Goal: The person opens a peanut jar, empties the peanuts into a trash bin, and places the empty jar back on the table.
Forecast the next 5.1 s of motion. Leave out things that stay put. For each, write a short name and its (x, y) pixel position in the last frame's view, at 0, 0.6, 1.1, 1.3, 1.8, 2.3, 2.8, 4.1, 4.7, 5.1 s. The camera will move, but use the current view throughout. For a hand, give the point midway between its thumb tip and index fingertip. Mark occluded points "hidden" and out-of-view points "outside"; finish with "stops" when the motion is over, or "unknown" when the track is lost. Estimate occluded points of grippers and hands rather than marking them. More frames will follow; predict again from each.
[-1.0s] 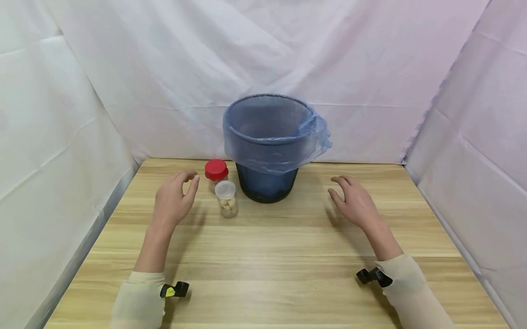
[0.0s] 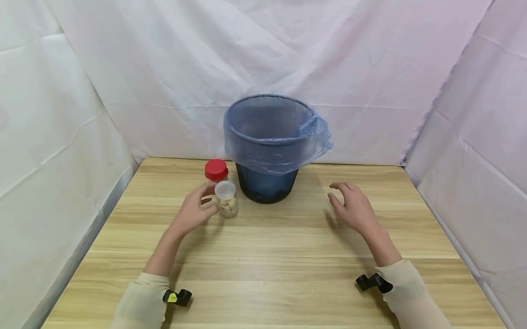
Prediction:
clear plastic peanut jar: (227, 204) (227, 203) (227, 202) (228, 202) (230, 202) (239, 203) (246, 202) (265, 207) (269, 211) (272, 214)
translucent white jar lid: (225, 189) (224, 189) (225, 189) (225, 190) (228, 189) (242, 192) (252, 191) (281, 198) (288, 203) (292, 205)
left hand: (218, 195) (228, 198) (229, 199) (229, 200) (231, 201) (242, 205) (249, 204) (270, 210) (275, 215) (279, 217)
right hand: (331, 191) (330, 193) (329, 193) (330, 193) (330, 192) (329, 192) (324, 190) (308, 195) (295, 201) (291, 204)

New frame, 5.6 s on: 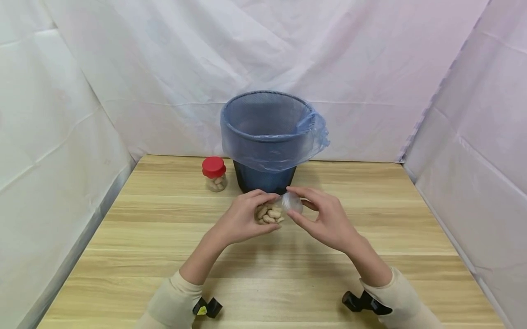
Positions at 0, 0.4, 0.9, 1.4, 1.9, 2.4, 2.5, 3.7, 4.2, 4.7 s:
right hand: (288, 203) (288, 197) (287, 200) (286, 203) (286, 206) (286, 213) (286, 214) (287, 205) (285, 208) (284, 212)

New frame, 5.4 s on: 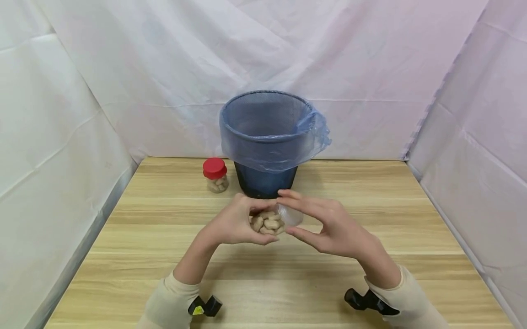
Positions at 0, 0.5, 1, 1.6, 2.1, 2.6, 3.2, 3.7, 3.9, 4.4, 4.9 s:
translucent white jar lid: (290, 215) (292, 204) stops
left hand: (280, 226) (280, 215) stops
right hand: (283, 218) (287, 204) (286, 206) (283, 210) (286, 206) (284, 214) (284, 206) (284, 214) (285, 208) (287, 204) (285, 208)

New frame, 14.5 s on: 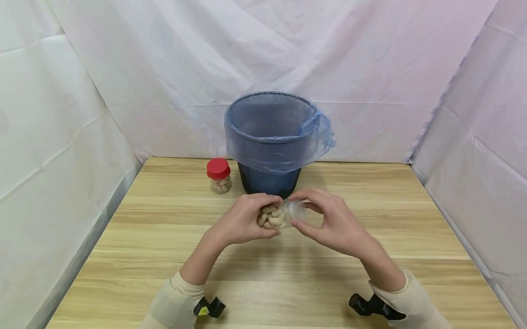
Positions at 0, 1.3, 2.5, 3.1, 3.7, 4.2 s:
clear plastic peanut jar: (275, 216) (273, 213) (268, 203) stops
translucent white jar lid: (296, 210) (300, 206) (311, 193) (314, 189) (329, 200) (331, 208)
left hand: (281, 221) (279, 219) (272, 209) stops
right hand: (291, 213) (295, 209) (307, 194) (310, 192) (323, 201) (326, 206)

